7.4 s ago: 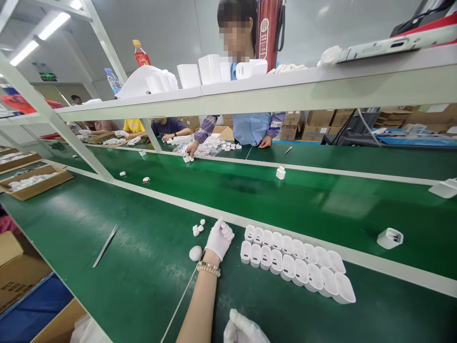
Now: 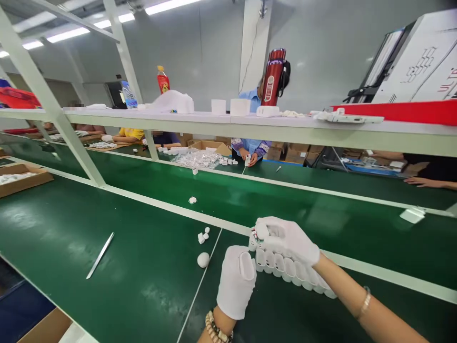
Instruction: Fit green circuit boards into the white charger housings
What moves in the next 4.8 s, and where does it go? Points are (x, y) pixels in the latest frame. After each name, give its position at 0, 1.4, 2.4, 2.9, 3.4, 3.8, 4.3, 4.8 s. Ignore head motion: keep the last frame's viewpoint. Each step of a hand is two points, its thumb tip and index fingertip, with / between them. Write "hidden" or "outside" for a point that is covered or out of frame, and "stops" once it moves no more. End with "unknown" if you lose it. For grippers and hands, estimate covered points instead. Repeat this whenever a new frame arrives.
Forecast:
white charger housing: (246, 267) (268, 278) (282, 300) (291, 313) (289, 306) (289, 308) (287, 306) (291, 299)
green circuit board: (256, 235) (274, 291) (287, 311) (283, 316) (279, 322) (282, 319) (279, 317) (281, 312)
left hand: (263, 269)/(263, 259) (275, 281)/(276, 281) unknown
right hand: (262, 238)/(256, 226) (280, 306)/(276, 303) (281, 333)/(258, 275) (282, 337)/(257, 287) (284, 328)/(260, 287) (282, 303)/(279, 304) (281, 299)/(276, 296) (277, 295)/(274, 300)

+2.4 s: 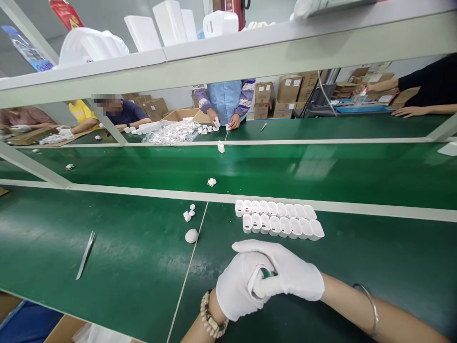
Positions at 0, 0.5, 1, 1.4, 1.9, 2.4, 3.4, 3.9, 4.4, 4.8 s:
white charger housing: (252, 275) (264, 287) (261, 281) (263, 278) (262, 276) (263, 276) (377, 237) outside stops
white charger housing: (247, 223) (247, 223) (247, 223) (247, 223) (247, 223) (247, 223) (241, 226) (236, 228) (249, 246) (250, 248)
green circuit board: (211, 182) (211, 182) (211, 182) (211, 182) (211, 182) (211, 182) (211, 182) (267, 195) (261, 246) (262, 249)
right hand: (258, 298)/(235, 248) (259, 301)/(236, 258) (261, 293)/(239, 257) (261, 268)/(258, 269) (258, 267)/(255, 262) (256, 262)/(254, 266) (280, 173)/(282, 169) (270, 200)/(267, 183) (268, 257)/(265, 250) (270, 259)/(268, 258)

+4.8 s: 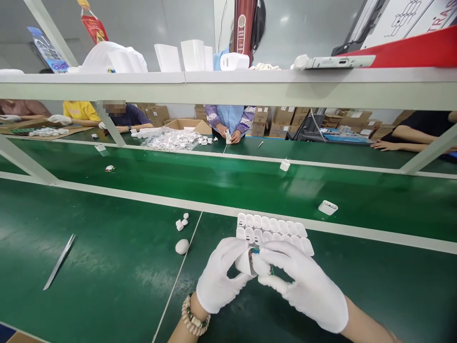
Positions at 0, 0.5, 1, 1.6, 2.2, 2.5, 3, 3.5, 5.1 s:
white charger housing: (245, 262) (246, 262) (247, 264) (249, 271) (254, 282) (251, 287) (256, 290) (259, 295) hidden
green circuit board: (258, 261) (258, 260) (261, 263) (266, 280) (268, 287) (263, 297) (267, 303) (268, 304) hidden
left hand: (251, 269)/(251, 245) (252, 271)/(251, 246) (254, 274)/(252, 248) (264, 289)/(262, 257) (260, 292)/(269, 264) (265, 292)/(271, 280) (271, 303)/(273, 300) (277, 315)/(267, 306) (238, 247)/(244, 247)
right hand: (264, 274)/(263, 273) (264, 273)/(269, 279) (265, 275)/(270, 281) (262, 290)/(252, 278) (254, 300)/(239, 250) (247, 313)/(236, 257) (253, 280)/(252, 277) (257, 290)/(278, 295) unknown

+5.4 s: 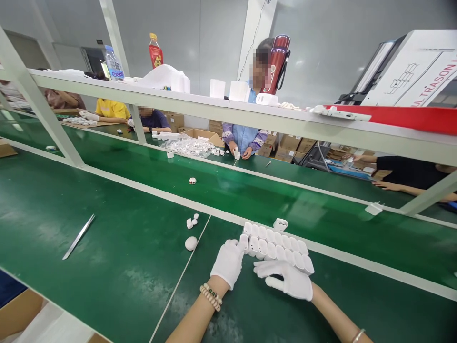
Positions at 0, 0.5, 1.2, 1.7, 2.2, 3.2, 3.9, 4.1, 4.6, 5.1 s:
white charger housing: (243, 243) (243, 244) (239, 242) (234, 236) (234, 236) (232, 241) (239, 248) (241, 252) (247, 280) (246, 282)
green circuit board: (192, 180) (192, 180) (192, 180) (192, 180) (192, 180) (192, 180) (251, 198) (270, 202) (278, 266) (269, 270)
left hand: (248, 252)/(249, 248) (249, 252)/(248, 249) (241, 248)/(244, 246) (237, 244)/(236, 239) (239, 239)/(237, 234) (233, 236)/(233, 229) (248, 257)/(246, 235) (251, 259)/(249, 240) (251, 267)/(256, 264) (251, 268)/(255, 263)
right hand: (265, 277)/(260, 272) (292, 272)/(287, 258) (298, 257)/(298, 246) (295, 257)/(294, 246) (290, 263)/(301, 241) unknown

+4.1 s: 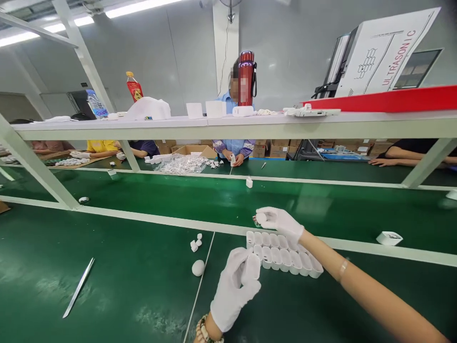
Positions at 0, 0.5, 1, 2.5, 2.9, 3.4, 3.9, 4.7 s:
white charger housing: (251, 269) (266, 295) (264, 296) (273, 309) (276, 311) (278, 315) (274, 305) (314, 223)
green circuit board: (258, 220) (291, 272) (282, 279) (277, 298) (280, 300) (282, 303) (279, 294) hidden
left hand: (260, 277)/(255, 255) (260, 287)/(267, 280) (261, 288)/(266, 280) (295, 335)/(283, 322) (300, 337)/(287, 328) outside/(280, 335) (296, 327)/(289, 317) (251, 265)/(248, 255)
right hand: (257, 223)/(255, 214) (291, 308)/(285, 274) (288, 304)/(292, 314) (277, 291)/(269, 287) (274, 292)/(268, 293) (277, 306)/(271, 303) (274, 293)/(265, 293) (318, 224)/(313, 224)

